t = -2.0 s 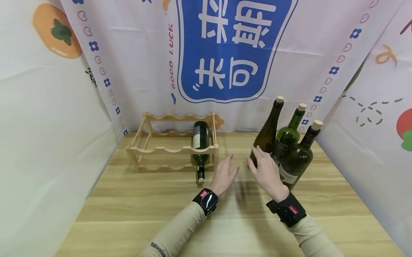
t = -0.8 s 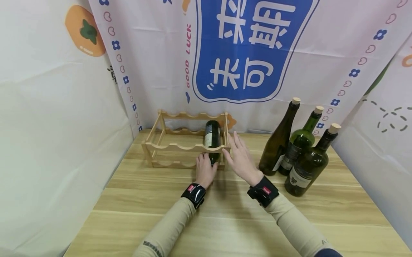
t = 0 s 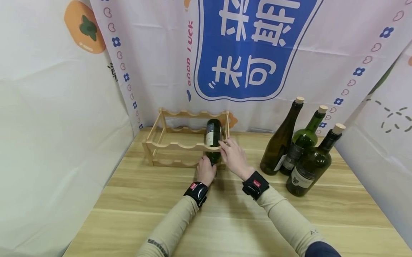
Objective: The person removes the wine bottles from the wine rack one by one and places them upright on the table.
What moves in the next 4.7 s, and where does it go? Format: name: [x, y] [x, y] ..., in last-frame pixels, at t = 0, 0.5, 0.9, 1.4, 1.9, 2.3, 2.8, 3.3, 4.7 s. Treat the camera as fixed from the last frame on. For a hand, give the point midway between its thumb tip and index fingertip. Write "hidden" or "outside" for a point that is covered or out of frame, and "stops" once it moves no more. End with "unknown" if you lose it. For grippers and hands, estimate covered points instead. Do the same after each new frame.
green wine bottle with white label and dark teal neck foil: [213, 142] [214, 142] [214, 143] [213, 145] [213, 147] [213, 153] [210, 156] [211, 160] [211, 177]
left hand: [206, 161] [211, 165] [212, 166] [211, 170] [210, 174] [210, 179] [205, 185] [205, 192] [203, 210]
right hand: [213, 145] [213, 145] [213, 145] [213, 145] [212, 146] [213, 146] [210, 156] [202, 180] [207, 168]

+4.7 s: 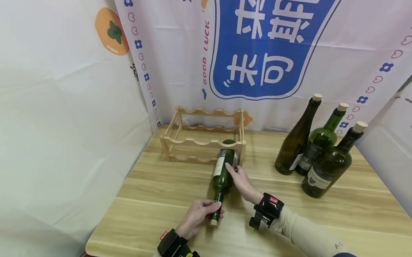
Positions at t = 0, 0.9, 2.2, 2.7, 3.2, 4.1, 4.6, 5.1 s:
green wine bottle with white label and dark teal neck foil: [224, 172] [221, 180] [233, 180] [238, 178] [237, 171] [269, 159] [288, 160] [295, 158]
left hand: [216, 203] [205, 216] [211, 218] [209, 214] [213, 177] [260, 165] [279, 165] [286, 163]
right hand: [221, 164] [218, 173] [232, 183] [207, 201] [211, 182] [272, 136] [294, 136] [303, 132]

